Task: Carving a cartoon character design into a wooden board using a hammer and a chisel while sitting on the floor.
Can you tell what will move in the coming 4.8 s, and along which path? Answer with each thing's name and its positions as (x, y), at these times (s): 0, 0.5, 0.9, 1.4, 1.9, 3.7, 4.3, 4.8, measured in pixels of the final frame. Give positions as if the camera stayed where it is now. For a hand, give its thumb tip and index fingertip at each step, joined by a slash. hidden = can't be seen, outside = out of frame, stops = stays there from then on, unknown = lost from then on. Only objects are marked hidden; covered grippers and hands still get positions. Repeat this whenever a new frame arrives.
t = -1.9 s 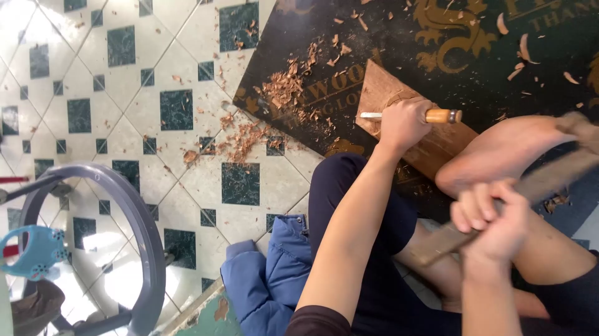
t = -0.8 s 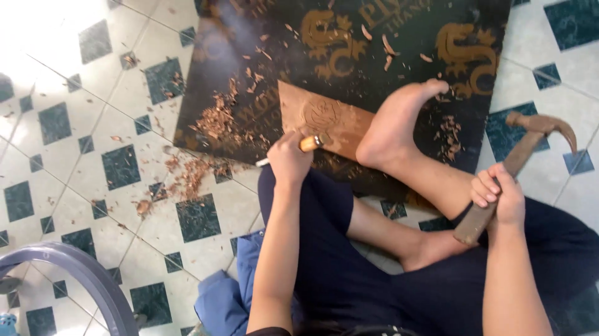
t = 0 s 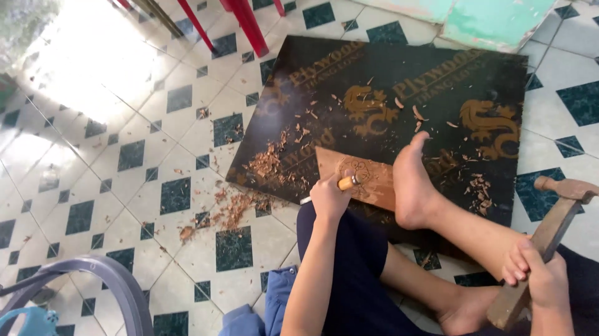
wood-handled chisel: (332, 189) (334, 191) (366, 211) (368, 212) (367, 209) (367, 217) (372, 216) (396, 226)
claw hammer: (540, 247) (516, 238) (500, 234) (459, 238) (432, 237) (448, 254) (448, 254) (439, 249)
left hand: (347, 174)/(342, 185) (353, 180)/(346, 187) (378, 211)/(383, 207) (380, 211)/(386, 205) (384, 204)/(381, 204) (386, 211)/(381, 219) (392, 206)/(382, 219) (414, 228)/(406, 227)
right hand: (523, 242)/(517, 240) (503, 241)/(504, 242) (492, 227)/(493, 242) (451, 245)/(449, 247) (426, 237)/(423, 246) (409, 178)/(413, 173) (419, 197)/(423, 181) (428, 270)/(451, 265)

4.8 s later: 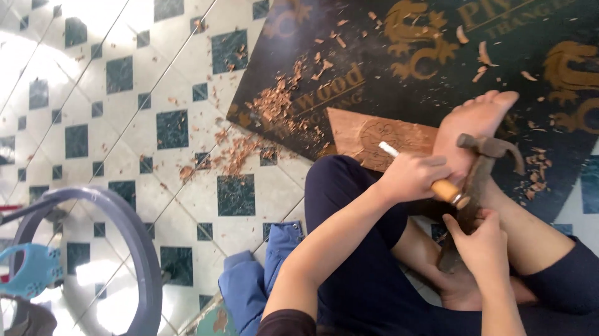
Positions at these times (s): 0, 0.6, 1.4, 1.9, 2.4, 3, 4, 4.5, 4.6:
wood-handled chisel: (425, 175) (419, 170) (395, 126) (373, 112) (404, 146) (404, 144) (398, 148) (397, 148) (396, 143)
claw hammer: (468, 201) (514, 180) (524, 196) (533, 202) (524, 200) (498, 210) (526, 220) (498, 214) (460, 211)
wooden board with cartoon drawing: (386, 144) (386, 144) (386, 144) (400, 139) (392, 140) stops
left hand: (448, 179)/(437, 177) (445, 170)/(438, 167) (404, 135)/(418, 125) (393, 112)/(385, 118) (416, 153)/(424, 142) (419, 139)/(422, 134) (409, 152)/(410, 150) stops
right hand: (450, 222)/(478, 218) (494, 186)/(492, 184) (508, 189)/(511, 185) (527, 187)/(523, 187) (497, 207)/(496, 203) (477, 219)/(470, 220) (501, 215)/(497, 221) (473, 211)/(471, 226) (450, 212)/(449, 223)

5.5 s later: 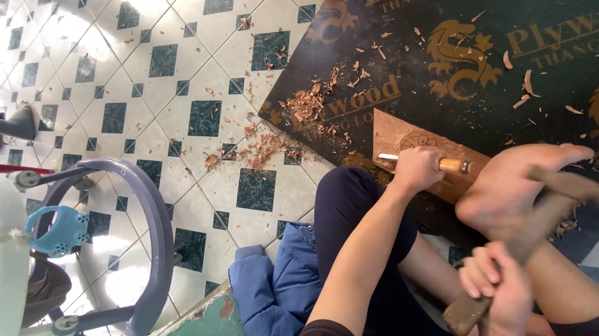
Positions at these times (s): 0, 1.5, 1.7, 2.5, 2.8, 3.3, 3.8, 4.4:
wood-handled chisel: (425, 161) (436, 156) (433, 153) (426, 155) (424, 154) (425, 153) (423, 154) (415, 152)
claw hammer: (519, 247) (560, 302) (562, 294) (571, 268) (548, 222) (574, 249) (566, 275) (574, 260)
left hand: (437, 166)/(438, 164) (448, 158)/(450, 156) (445, 160)/(445, 156) (439, 160)/(445, 152) (437, 159)/(438, 154) (437, 157)/(439, 153) (436, 159)/(438, 152) (430, 156)/(435, 148)
right hand: (501, 248)/(498, 262) (583, 270)/(573, 269) unknown

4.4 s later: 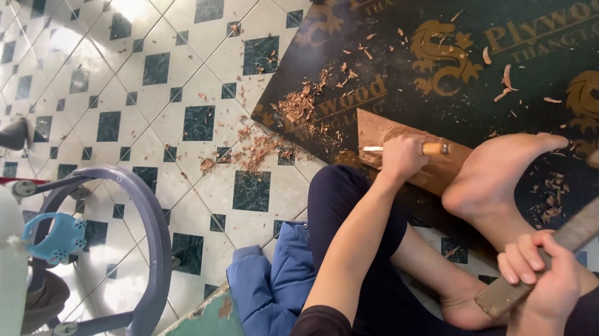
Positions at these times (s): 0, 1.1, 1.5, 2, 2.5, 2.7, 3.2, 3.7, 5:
wood-handled chisel: (406, 148) (425, 149) (427, 150) (419, 142) (417, 142) (405, 139) (419, 147) stops
claw hammer: (557, 247) (529, 227) (555, 273) (548, 275) (545, 277) (545, 278) (546, 255) (538, 214) (504, 221)
left hand: (421, 152)/(425, 144) (448, 138)/(444, 145) (443, 147)/(442, 139) (448, 133)/(433, 141) (442, 139)/(435, 139) (428, 125)/(420, 137) (436, 147)/(439, 141) stops
right hand: (547, 238)/(544, 241) (519, 228)/(503, 233) (568, 259)/(545, 261) (559, 262)/(534, 262) (554, 266)/(531, 265) (553, 265)/(532, 265) (535, 250)/(518, 255) (520, 217)/(513, 224) (486, 221)/(482, 229)

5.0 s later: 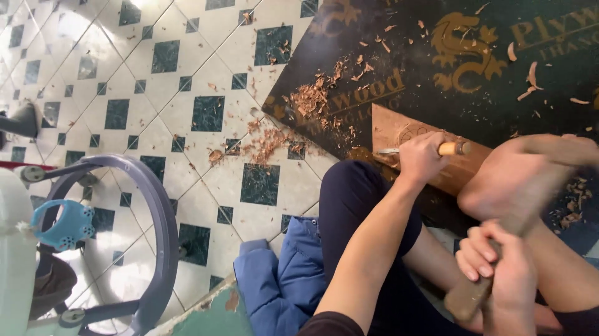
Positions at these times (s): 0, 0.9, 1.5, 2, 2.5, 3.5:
claw hammer: (515, 227) (558, 248) (540, 232) (487, 221) (524, 231) (547, 252)
left hand: (443, 151)/(445, 144) (443, 153)/(445, 149) (440, 151)/(437, 149) (441, 150)/(438, 149) (440, 153)/(441, 149) (437, 154)/(436, 152)
right hand: (496, 226)/(492, 234) (544, 248)/(536, 252) (519, 232)/(517, 231) (476, 226)/(472, 228) (511, 232)/(502, 233) (532, 245)/(526, 243)

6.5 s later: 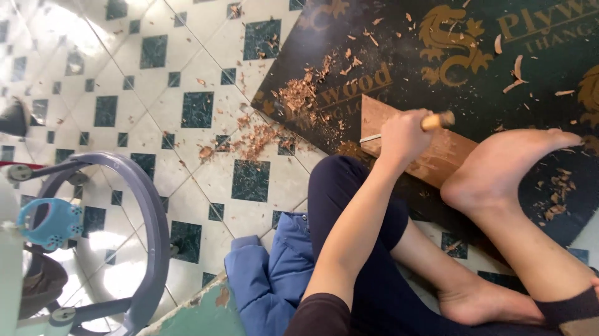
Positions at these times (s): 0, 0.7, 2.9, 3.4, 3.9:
wood-handled chisel: (408, 129) (350, 137) (410, 123) (414, 128) (409, 128)
left hand: (424, 125)/(422, 123) (358, 141)/(357, 135) (435, 123)/(430, 125) (435, 134)/(431, 130) (425, 134)/(423, 128)
right hand: (505, 147)/(546, 131) (525, 141)/(554, 135) (509, 152)/(527, 141) (516, 208)/(493, 230) (503, 206)/(494, 218)

